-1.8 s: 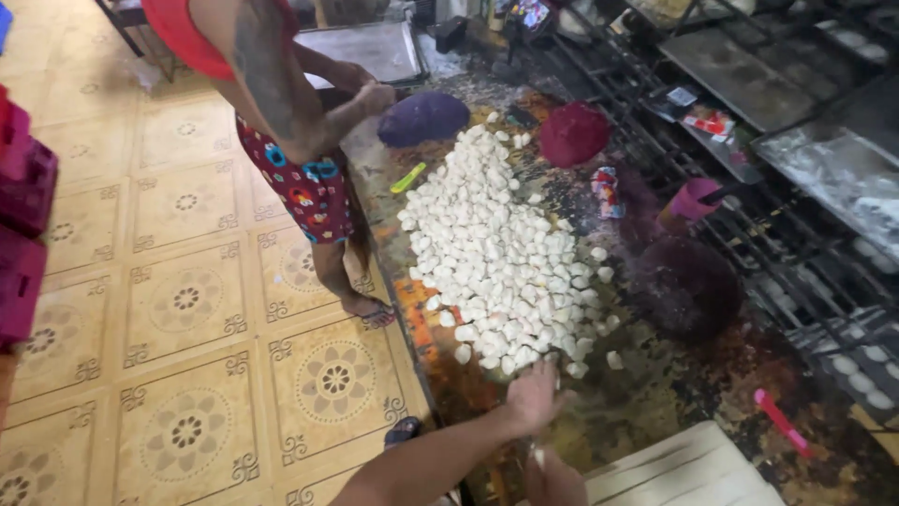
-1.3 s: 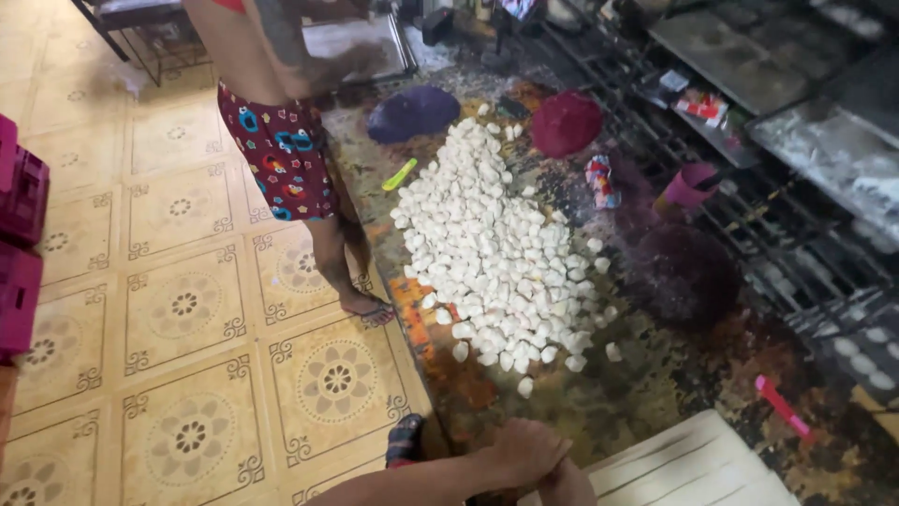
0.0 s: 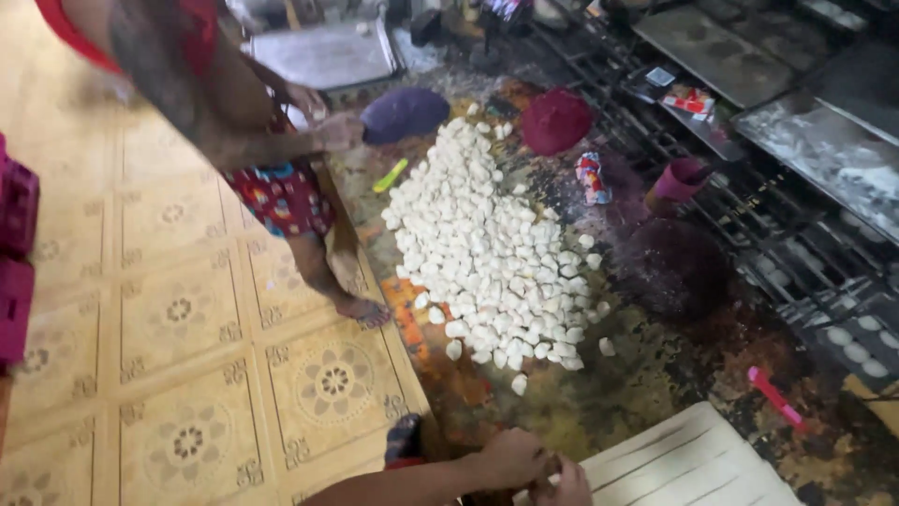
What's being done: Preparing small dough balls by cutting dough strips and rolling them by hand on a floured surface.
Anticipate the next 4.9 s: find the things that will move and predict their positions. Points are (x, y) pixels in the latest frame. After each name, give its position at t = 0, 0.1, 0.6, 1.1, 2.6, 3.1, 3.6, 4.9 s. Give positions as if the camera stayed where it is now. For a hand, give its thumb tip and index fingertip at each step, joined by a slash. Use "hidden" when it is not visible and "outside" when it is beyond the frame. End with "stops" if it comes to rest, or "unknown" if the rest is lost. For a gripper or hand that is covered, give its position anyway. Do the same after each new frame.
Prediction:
dough strip: (539, 488) (528, 498) (534, 477) (540, 456) (542, 464) (527, 501) hidden outside
left hand: (549, 453)/(524, 472) (568, 447)/(533, 468) (534, 462)/(538, 459) (566, 384)/(550, 379) (554, 397)/(545, 407) (567, 443)/(538, 464) (538, 448)/(561, 393) (546, 446)/(518, 455)
right hand: (534, 487)/(559, 453) (547, 478)/(555, 466) (538, 469)/(553, 430) (534, 457)/(541, 462) (536, 463)/(539, 461) (535, 461)/(534, 467) (550, 443)/(577, 416) (530, 473)/(536, 474)

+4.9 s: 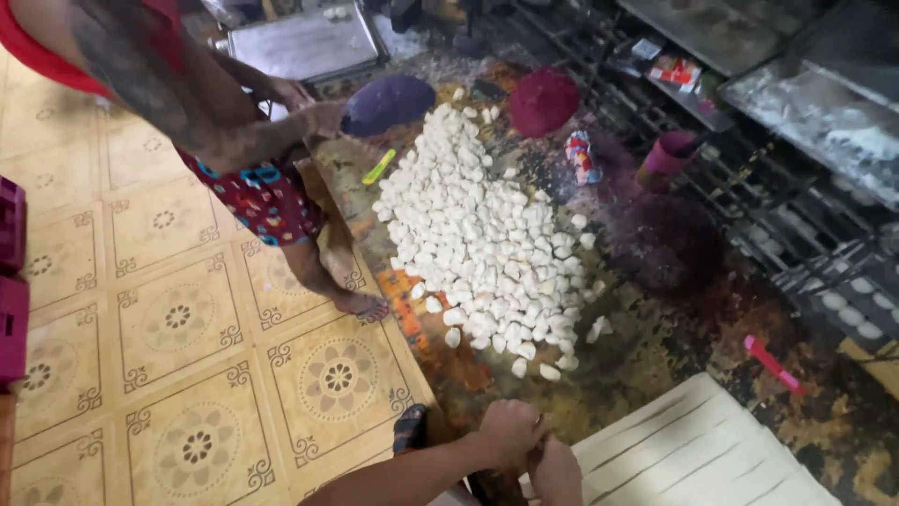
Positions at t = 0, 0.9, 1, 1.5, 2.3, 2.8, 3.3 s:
dough strip: (528, 484) (537, 441) (529, 430) (527, 481) hidden hidden hidden
left hand: (548, 422)/(521, 432) (557, 386)/(536, 416) (556, 352)/(536, 331) (559, 423)/(530, 451) (551, 413)/(531, 438) (552, 424)/(558, 416) (548, 415)/(519, 431)
right hand: (534, 449)/(540, 450) (533, 445)/(538, 440) (522, 435)/(530, 434) (540, 455)/(552, 434) (537, 449)/(539, 452) (528, 439)/(569, 400) (530, 454)/(533, 466)

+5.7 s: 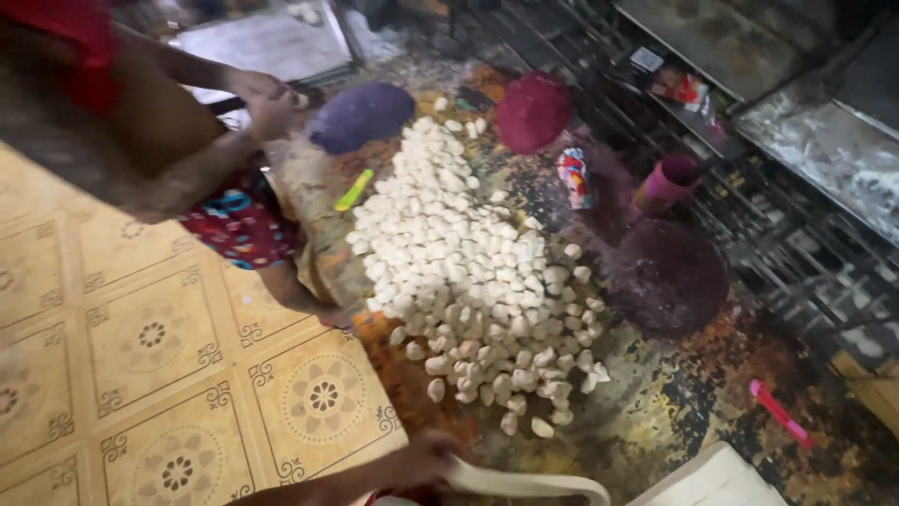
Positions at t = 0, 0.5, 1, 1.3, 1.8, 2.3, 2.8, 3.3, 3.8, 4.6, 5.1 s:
dough strip: (531, 484) outside outside outside outside outside outside outside outside outside outside
left hand: (454, 470)/(466, 456) outside/(446, 498) outside outside outside outside outside outside outside outside/(462, 491) outside

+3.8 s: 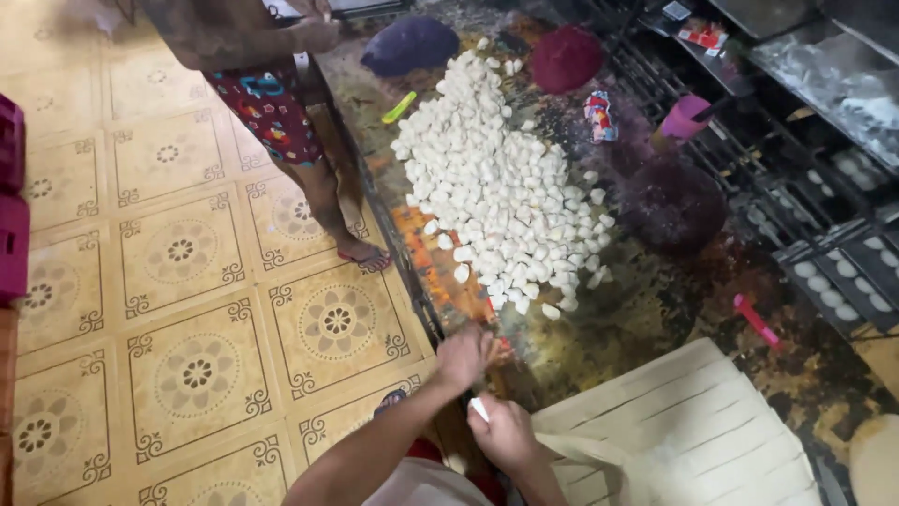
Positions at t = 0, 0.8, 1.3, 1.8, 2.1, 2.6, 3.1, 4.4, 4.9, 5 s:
dough strip: (555, 444) (564, 460) (560, 455) (570, 460) (567, 450) (574, 462) hidden (531, 382) (509, 404) (500, 403)
left hand: (490, 337)/(478, 344) (497, 338)/(488, 309) (497, 355)/(488, 385) (503, 396)/(496, 417) (496, 330)/(486, 334) (509, 392)/(497, 405) (507, 405)/(513, 408) (508, 344)/(506, 326) (507, 363)/(505, 387) (506, 333)/(498, 349)
right hand: (475, 410)/(484, 413) (493, 390)/(499, 382) (485, 401)/(493, 404) (492, 418)/(501, 401) (483, 405)/(488, 399) (490, 416)/(498, 412) (497, 415)/(504, 384) (507, 384)/(521, 376) (505, 407)/(508, 409) (497, 406)/(500, 401)

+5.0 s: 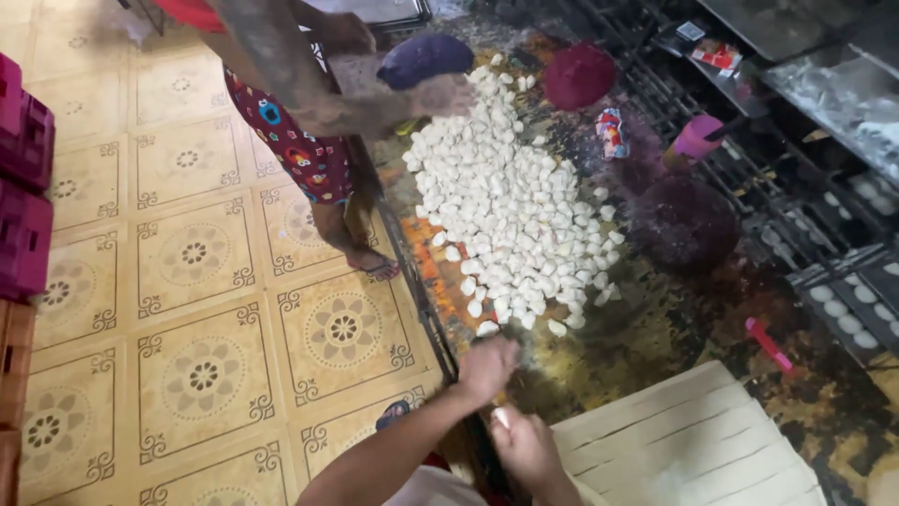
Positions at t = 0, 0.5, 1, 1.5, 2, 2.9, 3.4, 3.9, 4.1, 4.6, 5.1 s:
dough strip: (501, 417) (505, 421) (509, 425) (512, 429) (516, 438) (515, 434) (525, 427) (551, 409) (519, 414) (519, 410) (519, 427)
left hand: (510, 347)/(502, 363) (532, 411)/(518, 429) (513, 414)/(521, 385) (518, 362)/(520, 384) (523, 411)/(509, 426) (529, 395)/(512, 417) (529, 418)/(520, 423) (538, 371)/(538, 334) (525, 414)/(526, 417) (537, 343)/(528, 323) (528, 395)/(514, 423)
right hand: (499, 421)/(502, 416) (515, 447)/(522, 430) (510, 419)/(517, 394) (507, 426)/(513, 430) (509, 437)/(516, 422) (507, 432)/(510, 435) (520, 440)/(528, 413) (533, 417)/(545, 402) (514, 429)/(524, 401) (517, 410)/(525, 404) (510, 417)/(515, 422)

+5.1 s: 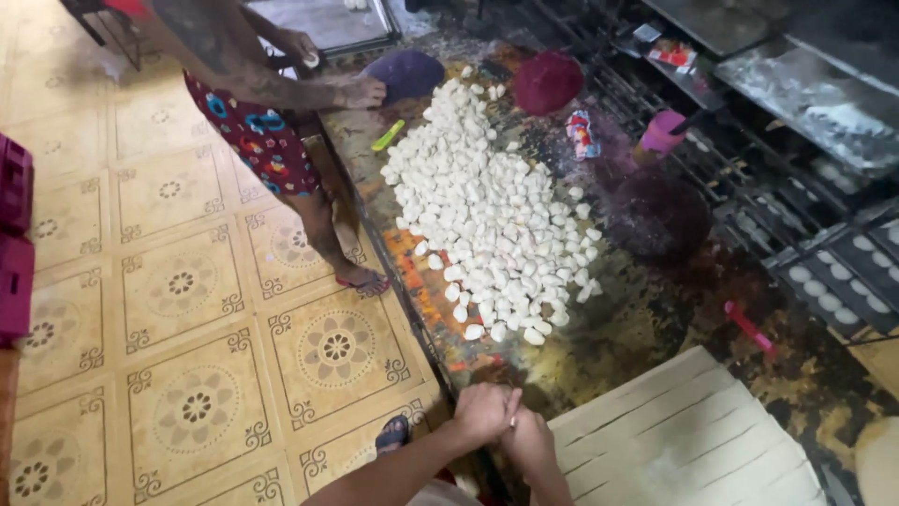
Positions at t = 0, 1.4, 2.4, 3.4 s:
dough strip: (511, 420) (511, 427) (502, 415) (481, 427)
left hand: (518, 388)/(506, 417) (517, 395)/(505, 422) (506, 371)/(500, 399) (521, 333)/(507, 323)
right hand: (502, 411)/(508, 417) (501, 424)/(511, 402) (495, 418)/(502, 418) (479, 428)/(491, 438)

